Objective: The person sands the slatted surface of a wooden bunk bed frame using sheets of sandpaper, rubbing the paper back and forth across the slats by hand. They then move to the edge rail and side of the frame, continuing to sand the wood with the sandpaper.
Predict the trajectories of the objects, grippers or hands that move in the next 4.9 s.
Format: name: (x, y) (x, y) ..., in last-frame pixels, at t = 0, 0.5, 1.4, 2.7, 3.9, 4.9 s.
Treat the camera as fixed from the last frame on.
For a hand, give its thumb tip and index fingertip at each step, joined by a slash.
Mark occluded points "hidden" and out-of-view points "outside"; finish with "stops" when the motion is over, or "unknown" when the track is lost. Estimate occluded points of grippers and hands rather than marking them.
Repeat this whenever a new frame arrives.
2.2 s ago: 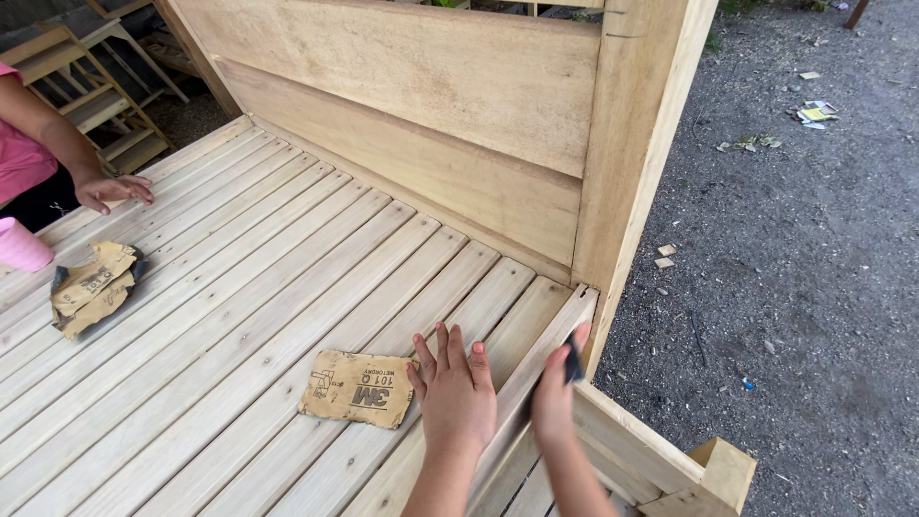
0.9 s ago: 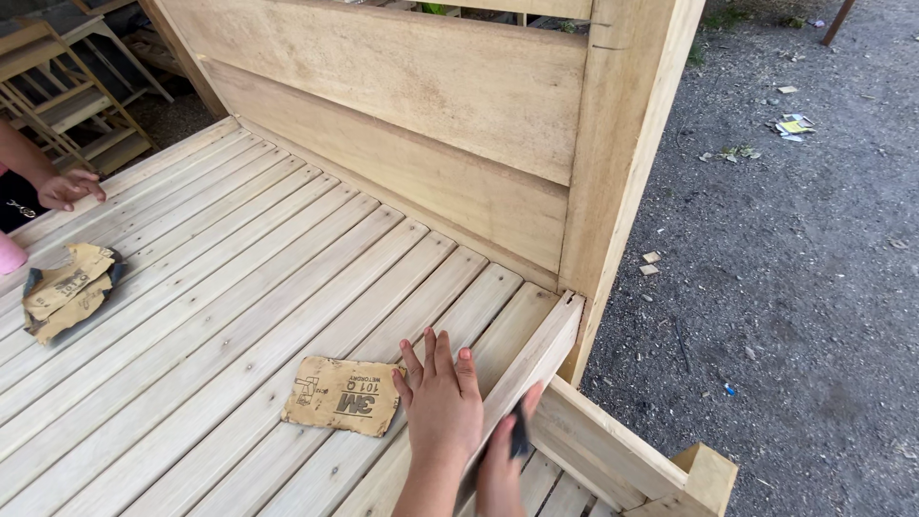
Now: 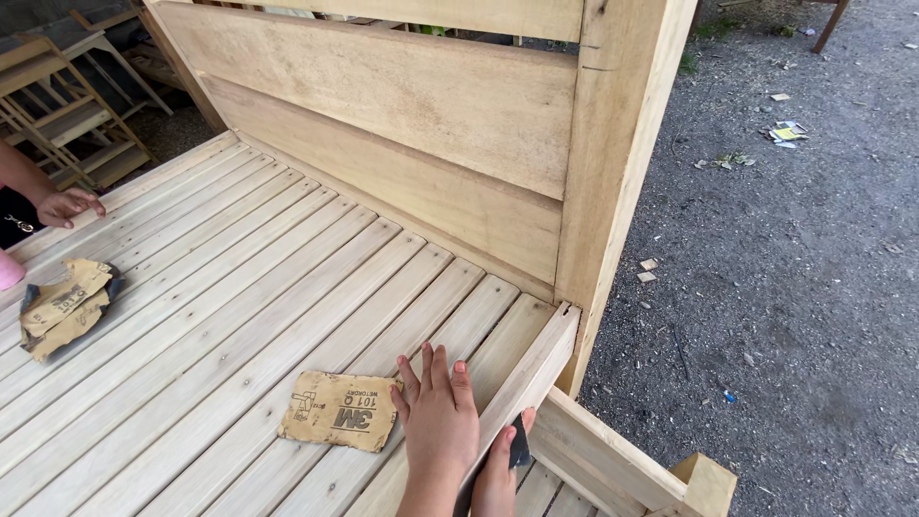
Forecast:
folded dark sandpaper piece: (517, 445) (562, 386) (555, 379) (532, 389) outside (511, 440)
left hand: (458, 364)/(436, 348) (460, 363)/(439, 351) (457, 364)/(435, 351) (342, 485)/(304, 455) (370, 490)/(338, 449) (391, 467)/(353, 428)
right hand: (525, 409)/(538, 386) (564, 359)/(536, 356) (564, 360)/(538, 364) (516, 368)/(554, 346) (430, 492)/(477, 439) (494, 422)/(530, 389)

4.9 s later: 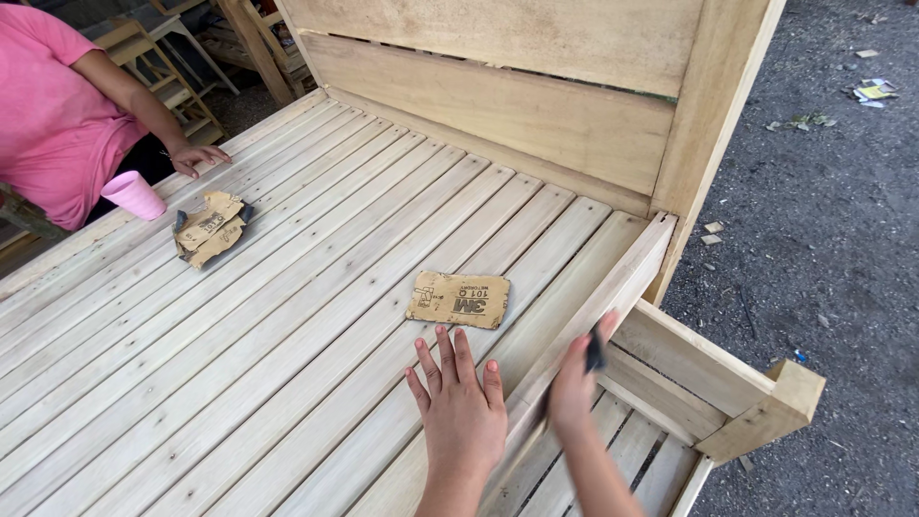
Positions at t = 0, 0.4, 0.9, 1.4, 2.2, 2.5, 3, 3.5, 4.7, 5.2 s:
folded dark sandpaper piece: (595, 352) (545, 416) (536, 430) (537, 439) (625, 322) (579, 373) (578, 375) (573, 382) (579, 394) (575, 403)
left hand: (490, 363)/(452, 334) (487, 361)/(451, 334) (488, 362)/(453, 334) (495, 355)/(459, 328) (496, 353)/(458, 323) (491, 358)/(455, 329) (496, 359)/(460, 327) (498, 356)/(464, 323) (524, 344)/(489, 313) (524, 347)/(490, 318)
right hand: (581, 332)/(611, 310) (538, 393)/(570, 351) (528, 413)/(560, 375) (530, 425)/(559, 380) (623, 302)/(627, 287) (568, 362)/(597, 335) (570, 361)/(596, 333) (572, 361)/(597, 340) (592, 357)/(596, 342) (583, 374)/(593, 360)

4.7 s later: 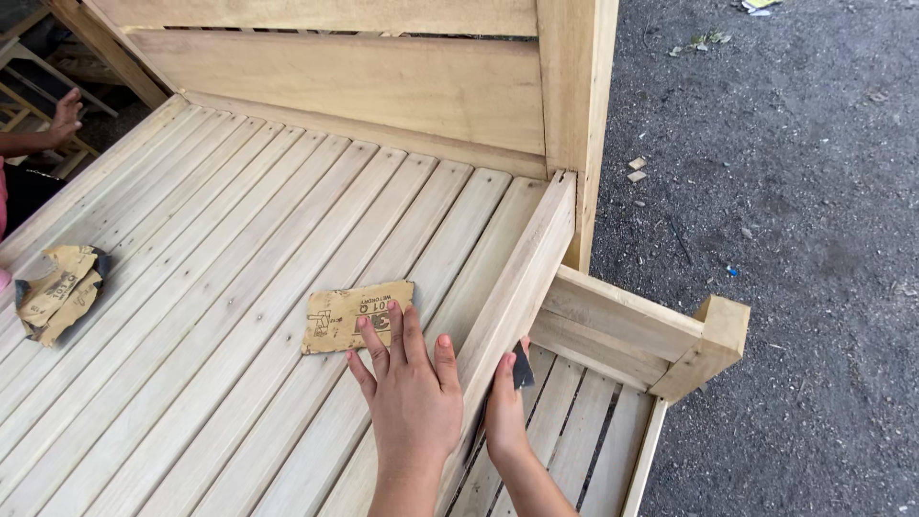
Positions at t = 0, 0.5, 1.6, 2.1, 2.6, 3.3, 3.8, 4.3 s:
folded dark sandpaper piece: (520, 368) (517, 378) (516, 374) (531, 348) (537, 332) (532, 325) (550, 295) (542, 305)
right hand: (523, 328)/(529, 309) (517, 348)/(529, 328) (516, 342)/(525, 323) (533, 329)/(518, 318) (526, 323)/(495, 322) (518, 320)/(537, 292) (540, 285)/(554, 261) (534, 287)/(552, 265)

